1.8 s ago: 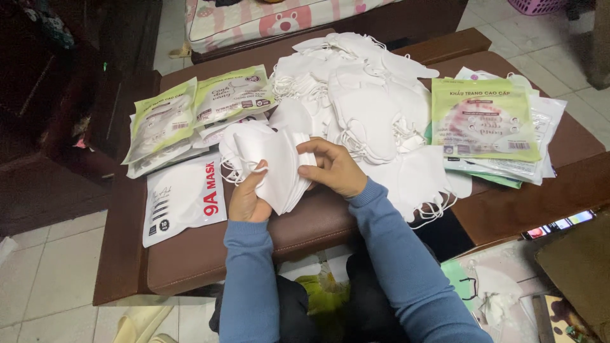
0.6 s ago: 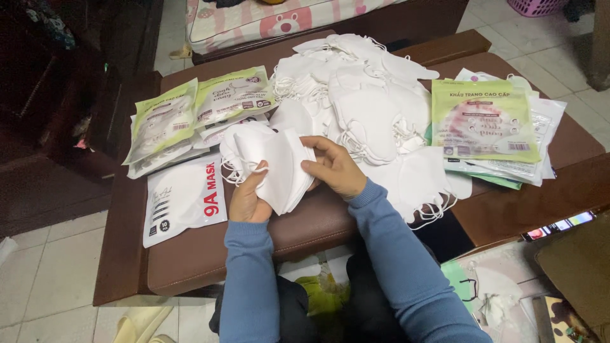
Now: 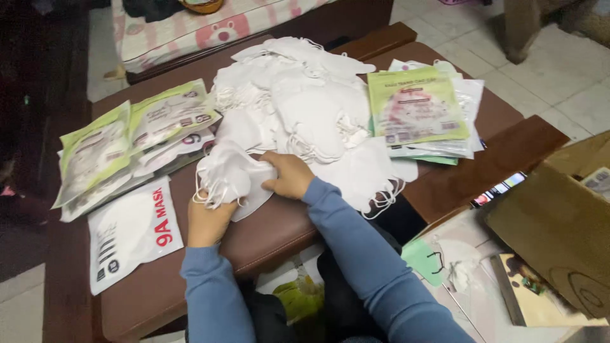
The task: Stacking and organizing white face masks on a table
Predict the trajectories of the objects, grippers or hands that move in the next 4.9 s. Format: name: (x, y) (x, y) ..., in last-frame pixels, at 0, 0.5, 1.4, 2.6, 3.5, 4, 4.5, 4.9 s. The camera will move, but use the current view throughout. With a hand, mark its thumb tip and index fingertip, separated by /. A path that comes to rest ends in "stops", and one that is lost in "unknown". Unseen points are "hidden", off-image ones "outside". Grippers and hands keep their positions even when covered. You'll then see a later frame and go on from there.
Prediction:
stack of white face masks: (232, 177) (231, 176) (196, 170) (197, 173) (176, 174) (176, 177) (286, 125) (300, 114)
green mask pouch: (417, 107) (417, 107) (410, 107) (417, 103) (351, 126) (258, 232) (258, 232) (258, 225)
left hand: (246, 200)/(227, 184) (231, 186)/(211, 168) (211, 184)/(182, 165) (215, 183)/(186, 166) (189, 183)/(168, 166) (192, 188)/(166, 173) (287, 206)/(260, 180) (333, 229)/(303, 204)
right hand: (263, 185)/(259, 160) (262, 180)/(256, 159) (411, 127)/(449, 101) (404, 133)/(399, 127) (323, 151)/(318, 141) (252, 175)/(230, 158) (288, 131)/(298, 122) (309, 122)/(317, 107)

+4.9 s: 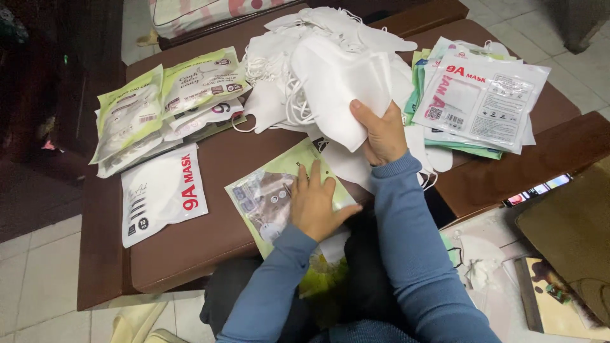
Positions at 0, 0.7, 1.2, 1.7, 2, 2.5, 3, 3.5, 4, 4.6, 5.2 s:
stack of white face masks: (338, 88) (300, 170) (308, 172) (310, 171) (312, 169) (306, 169) (302, 166) (293, 169) (267, 161) (288, 220) (282, 192)
green mask pouch: (286, 198) (252, 192) (241, 188) (242, 184) (244, 182) (262, 167) (263, 168) (257, 172) (280, 162) (280, 211) (281, 175)
left hand: (358, 211)/(329, 183) (280, 175)/(277, 172) (271, 173)/(266, 162) (266, 159)/(265, 157) (266, 156)/(269, 156) (279, 158)/(277, 153) (284, 160)/(282, 152) (284, 160)/(284, 151) (308, 167)/(309, 158) (284, 171)/(264, 150) (234, 155)/(239, 157)
right hand: (348, 97)/(358, 82) (313, 167)/(309, 152) (327, 162)/(308, 147) (328, 160)/(313, 144) (339, 160)/(313, 144) (314, 166)/(307, 150) (308, 165)/(305, 149) (293, 177)/(291, 163) (293, 172)/(291, 166) (290, 195)/(293, 195) (316, 130)/(338, 99)

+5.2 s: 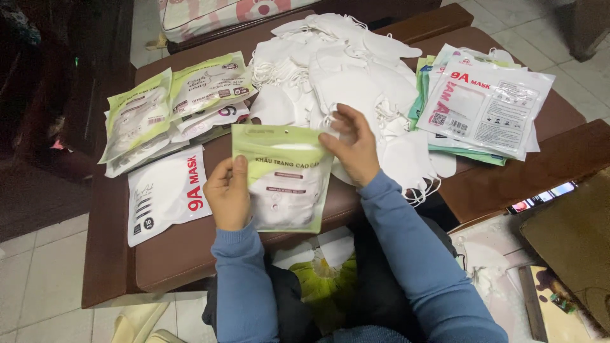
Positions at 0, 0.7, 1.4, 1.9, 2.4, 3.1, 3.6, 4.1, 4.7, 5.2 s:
stack of white face masks: (284, 195) (296, 194) (301, 200) (307, 200) (315, 191) (306, 175) (296, 173) (195, 212) (166, 203) (166, 203)
green mask pouch: (283, 178) (294, 180) (295, 186) (303, 184) (310, 176) (300, 160) (301, 154) (199, 200) (162, 200) (165, 196)
left hand: (238, 159)/(243, 160) (249, 160)/(252, 165) (273, 163)/(267, 163) (255, 164)/(250, 159) (302, 188)/(293, 168) (281, 172)/(274, 165) (236, 178)/(223, 172) (274, 238)/(274, 231) (248, 222)/(245, 216) (259, 219)/(258, 215)
right hand: (319, 135)/(341, 105) (308, 152)/(309, 136) (303, 163)/(302, 145) (316, 145)/(316, 134) (331, 123)/(329, 120) (312, 156)/(314, 135) (303, 148)/(308, 133) (202, 184)/(204, 175) (177, 187)/(176, 154) (181, 233)/(169, 207)

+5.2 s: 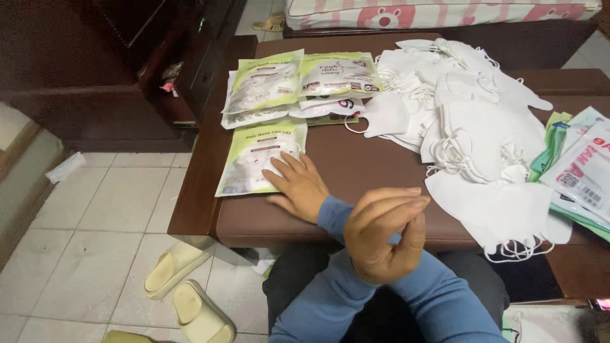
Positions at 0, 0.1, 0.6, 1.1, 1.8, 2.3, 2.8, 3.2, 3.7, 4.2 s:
white face mask: hidden hidden (469, 119) (469, 120) (399, 152) (393, 156) (393, 158) (393, 160) hidden hidden
white face mask: hidden hidden hidden hidden hidden (466, 126) (466, 123) (470, 119) (382, 155) (381, 163)
left hand: (416, 211)/(421, 206) (413, 206)/(420, 200) (393, 156)/(393, 148) (368, 141)/(370, 138) (389, 140)/(354, 115) (374, 148)/(382, 137) (376, 149)/(381, 137) (377, 146)/(379, 138) (380, 138)/(368, 134) (368, 151)/(374, 134)
right hand: (267, 199)/(265, 172) (276, 201)/(273, 170) (474, 124)/(485, 113) (475, 134)/(504, 118) (429, 127)/(432, 119) (482, 128)/(508, 114) (479, 134)/(498, 121) (488, 126)/(497, 122) (393, 148)/(412, 117) (472, 136)/(506, 123)

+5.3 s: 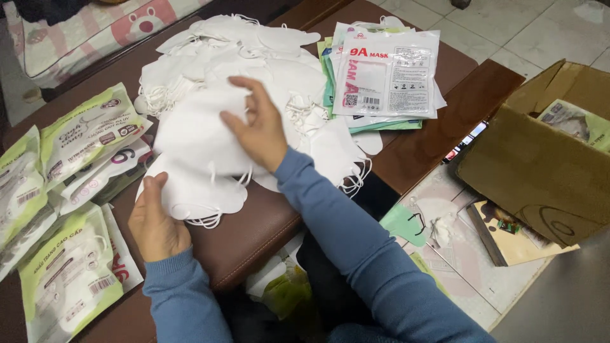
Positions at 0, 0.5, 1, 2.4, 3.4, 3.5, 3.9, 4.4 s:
white face mask: (205, 131) (188, 184) (200, 188) hidden hidden hidden hidden hidden
white face mask: hidden (258, 113) (252, 111) (202, 184) (205, 185) (204, 185) (203, 184) hidden
white face mask: hidden hidden hidden (244, 111) (244, 111) (245, 113) (243, 113) (196, 182)
left hand: (151, 178)/(161, 177) (163, 177)/(150, 172) (174, 187)/(165, 175) (179, 182)/(148, 170) (179, 184)/(174, 174) (180, 183)/(175, 174) (174, 180)/(171, 174) (170, 177)/(164, 178)
right hand: (226, 111)/(237, 72) (199, 147)/(191, 123) (257, 109)/(275, 78) (249, 100)/(251, 84) (265, 108)/(270, 84) (264, 109)/(268, 87) (258, 100)/(260, 90) (205, 144)/(204, 126)

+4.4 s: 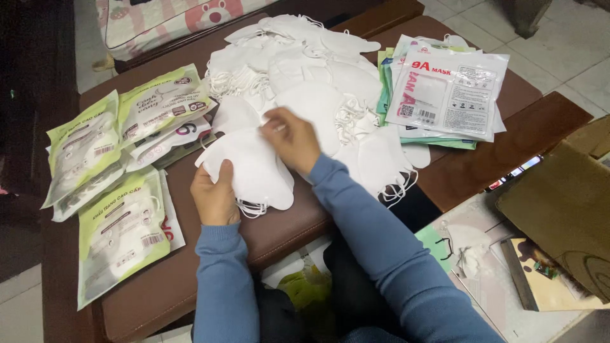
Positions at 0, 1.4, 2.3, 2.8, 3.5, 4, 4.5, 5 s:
white face mask: (310, 110) (286, 105) (251, 170) (251, 169) hidden hidden hidden hidden
white face mask: hidden hidden (307, 108) (298, 110) (247, 168) (246, 177) (247, 176) (252, 185)
white face mask: hidden hidden hidden hidden (293, 121) (291, 119) (292, 103) (261, 127)
left hand: (226, 157)/(220, 157) (222, 158)/(222, 153) (230, 164)/(229, 154) (223, 158)/(223, 153) (218, 163)/(206, 147) (219, 167)/(218, 157) (220, 166)/(218, 157) (219, 147)/(225, 147)
right hand: (262, 132)/(264, 115) (303, 101)/(308, 90) (319, 111)/(336, 86) (312, 92)/(317, 88) (301, 112)/(307, 97) (296, 147)/(285, 119) (304, 97)/(291, 83) (283, 100)/(278, 101)

